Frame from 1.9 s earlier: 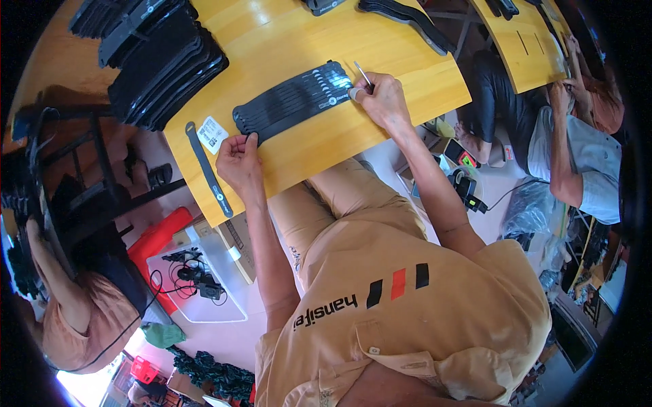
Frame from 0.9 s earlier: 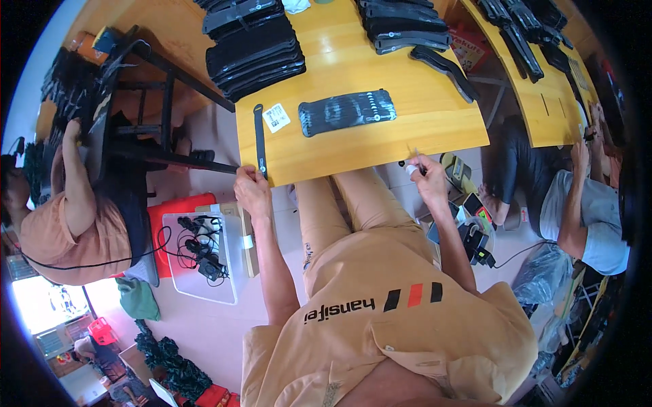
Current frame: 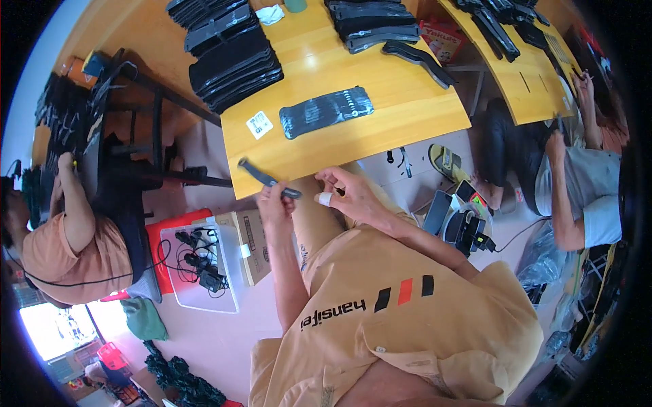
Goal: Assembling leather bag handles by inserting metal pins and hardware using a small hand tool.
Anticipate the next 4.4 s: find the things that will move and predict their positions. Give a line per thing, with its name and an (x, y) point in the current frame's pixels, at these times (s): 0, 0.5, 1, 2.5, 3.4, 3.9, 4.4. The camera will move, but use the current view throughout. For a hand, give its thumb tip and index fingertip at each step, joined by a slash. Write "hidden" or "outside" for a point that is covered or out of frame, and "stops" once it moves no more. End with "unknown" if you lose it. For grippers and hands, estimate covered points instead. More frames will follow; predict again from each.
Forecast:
single black strap with white logo: (268, 180) (299, 186) (330, 167) (335, 107) hidden hidden hidden
small yellow-handled awl: (338, 190) (360, 196) (399, 167) (387, 110) (392, 88) (345, 98) (351, 89)
left hand: (281, 180)/(281, 187) (324, 183)/(324, 187) (296, 180)/(303, 182) (291, 136)/(287, 139) (275, 126)/(262, 120) (342, 124)/(318, 95) (322, 122)/(297, 97)
right hand: (325, 194)/(325, 188) (341, 192)/(339, 192) (379, 169)/(377, 166) (373, 116)/(374, 116) (385, 90)/(385, 90) (324, 93)/(327, 86) (338, 86)/(338, 82)

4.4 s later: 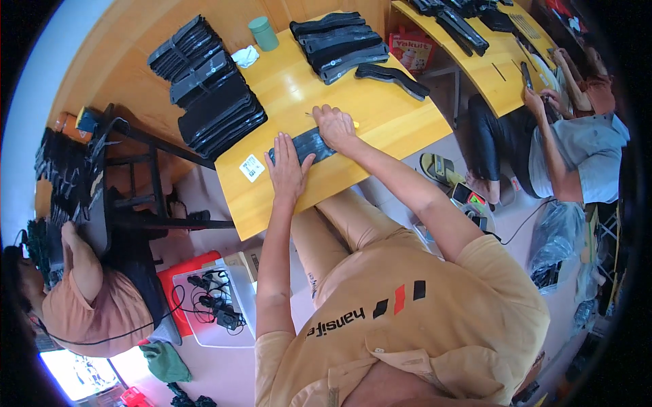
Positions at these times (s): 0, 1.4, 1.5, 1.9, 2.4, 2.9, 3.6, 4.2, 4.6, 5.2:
glossy sheet of overlapped black straps: (310, 147) (317, 146) (317, 146) (324, 135) (322, 126) (168, 98) (275, 171) (276, 175) (232, 142) (174, 89)
small yellow-handled awl: (334, 119) (386, 127) (386, 127) (388, 128) (387, 130) (390, 128) (354, 144) (349, 152) (304, 111) (239, 64)
left hand: (311, 155)/(285, 136) (275, 146)/(273, 156) (275, 147)/(273, 157) (290, 134)/(290, 149) (289, 108)/(284, 125) (82, 161)/(105, 170) (209, 188)/(226, 194) (225, 182)/(239, 177) (190, 153)/(200, 155) (143, 112)/(149, 113)
right hand: (322, 119)/(320, 115) (378, 122)/(378, 120) (378, 122)/(377, 120) (378, 122)/(379, 121) (378, 123)/(378, 121) (377, 121)/(377, 116) (326, 127)/(321, 127) (325, 133)/(326, 137) (281, 103)/(282, 109) (211, 47)/(214, 56)

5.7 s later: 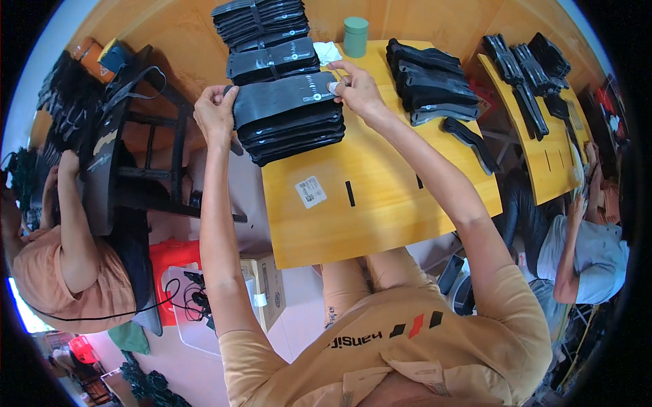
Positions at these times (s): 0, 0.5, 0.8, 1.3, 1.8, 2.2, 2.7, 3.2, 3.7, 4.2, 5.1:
left hand: (234, 89)/(226, 91) (240, 102)/(233, 104) (233, 98)/(227, 99) (217, 186)/(214, 185) (262, 237)/(272, 232) (262, 233)/(273, 228) (259, 229)/(271, 225) (253, 220)/(266, 220) (264, 293)/(266, 289) (371, 276)/(369, 276) (388, 244)/(387, 235)
right hand: (330, 85)/(330, 68) (330, 98)/(326, 90) (333, 95)/(325, 85) (465, 151)/(461, 136) (493, 195)/(491, 198) (492, 189)/(489, 193) (489, 190)/(489, 192) (492, 182)/(486, 189) (484, 242)/(482, 235) (482, 154)/(491, 140) (485, 162)/(487, 149)

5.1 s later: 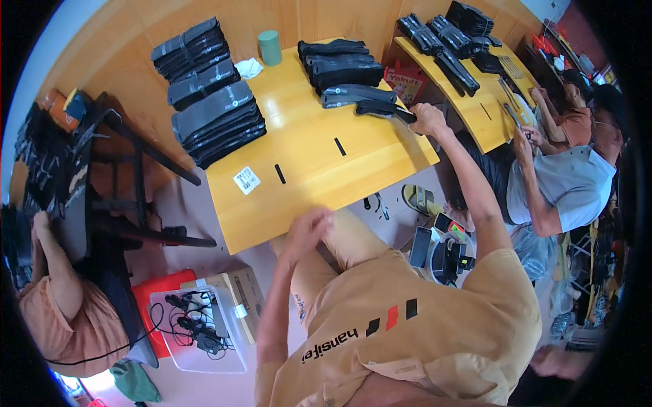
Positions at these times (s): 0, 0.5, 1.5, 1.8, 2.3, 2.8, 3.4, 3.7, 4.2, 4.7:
small yellow-handled awl: hidden (408, 125) (410, 136) (421, 150) (441, 179) (360, 226) (408, 191) (429, 175) (415, 149) hidden
thick wavy bundle of black straps: (387, 110) (383, 111) (388, 113) (418, 136) (415, 146) (325, 198) (321, 288) (220, 266) (290, 236) (315, 232)
thin wavy bundle of black straps: (389, 106) (384, 109) (389, 115) (421, 138) (420, 147) (330, 193) (378, 260) (387, 161) (384, 133) (384, 137)
left hand: (331, 219)/(330, 212) (351, 96)/(366, 80) (350, 93)/(362, 83) (338, 85)/(350, 74) (353, 113)/(346, 87) (328, 199)/(330, 194) (295, 302)/(295, 290) (225, 271)/(234, 267) (281, 232)/(301, 238) (304, 230)/(319, 239)
right hand: (413, 126)/(413, 114) (407, 132)/(408, 125) (406, 142)/(407, 141) (441, 173)/(437, 170) (429, 181)/(426, 183) (341, 228)/(335, 221) (414, 251)/(414, 251) (414, 187)/(419, 187) (402, 152)/(411, 140) (323, 200)/(318, 194)

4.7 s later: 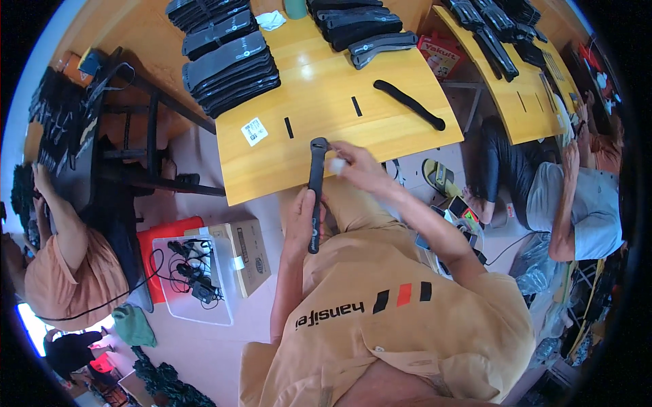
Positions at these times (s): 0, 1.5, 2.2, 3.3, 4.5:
small yellow-handled awl: hidden (340, 168) (339, 149) (337, 190) (361, 191)
thick wavy bundle of black straps: (316, 193) (316, 207) (153, 153) (251, 157) (249, 145)
left hand: (306, 190)/(322, 200) (304, 221)/(318, 223) (163, 150)/(172, 148) (282, 161)/(294, 156) (297, 145)/(299, 141)
right hand: (330, 160)/(327, 153) (323, 182)/(312, 159) (326, 157)/(324, 156) (331, 181)/(308, 159) (348, 174)/(323, 153)

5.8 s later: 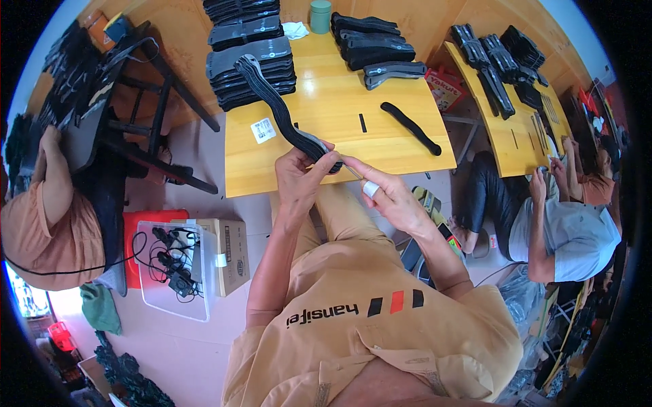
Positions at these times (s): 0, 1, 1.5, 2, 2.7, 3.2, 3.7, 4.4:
small yellow-handled awl: (367, 184) (368, 210) (370, 207) (399, 165) (378, 188) (376, 189) (383, 189) (382, 210)
thick wavy bundle of black straps: (285, 120) (287, 126) (304, 134) (314, 150) (324, 154) (323, 152) (313, 156) (308, 154)
left hand: (332, 153)/(329, 147) (334, 159)/(329, 155) (335, 173)/(332, 172) (348, 179)/(349, 181) (353, 178)/(355, 180) (359, 184)/(359, 181) (347, 178)/(347, 174) (350, 178)/(345, 170)
right hand: (367, 186)/(347, 158) (360, 198)/(343, 170) (367, 199)/(345, 180) (390, 168)/(383, 150) (366, 196)/(364, 191) (374, 195)/(367, 186) (382, 197)/(372, 179) (386, 206)/(366, 188)

